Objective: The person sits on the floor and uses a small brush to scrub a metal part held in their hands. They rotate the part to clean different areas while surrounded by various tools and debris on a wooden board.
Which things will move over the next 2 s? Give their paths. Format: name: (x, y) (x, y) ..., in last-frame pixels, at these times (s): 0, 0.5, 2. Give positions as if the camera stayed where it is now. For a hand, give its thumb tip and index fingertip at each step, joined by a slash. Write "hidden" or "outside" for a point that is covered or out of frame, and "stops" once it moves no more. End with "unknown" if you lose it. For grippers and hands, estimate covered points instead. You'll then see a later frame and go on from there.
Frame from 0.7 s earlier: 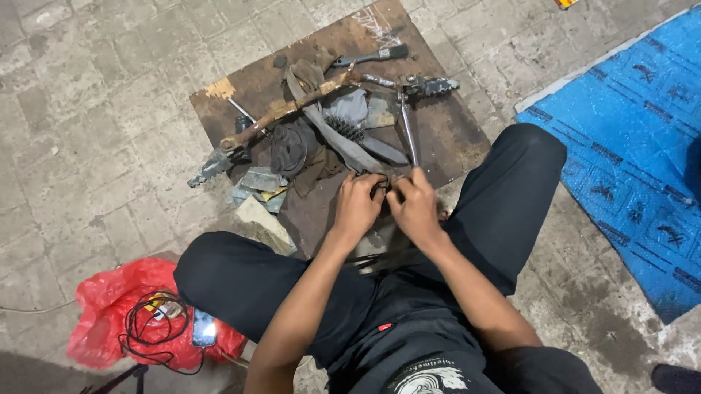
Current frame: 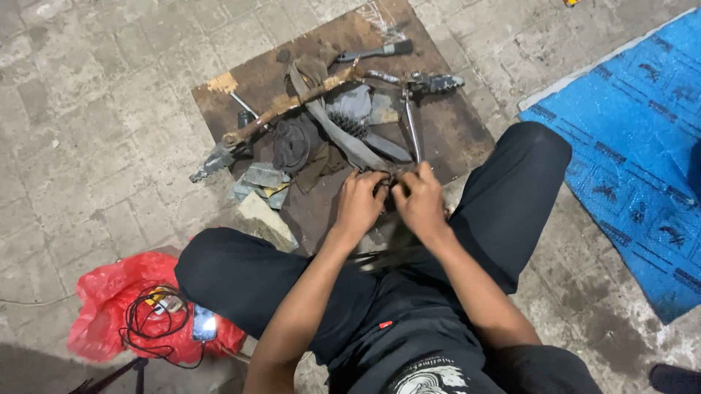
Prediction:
small metal part: hidden (396, 179) (442, 182)
left hand: (383, 186)/(388, 176) (380, 187)/(386, 177) (399, 196)/(405, 173)
right hand: (396, 187)/(398, 180) (400, 187)/(402, 180) (431, 180)/(426, 171)

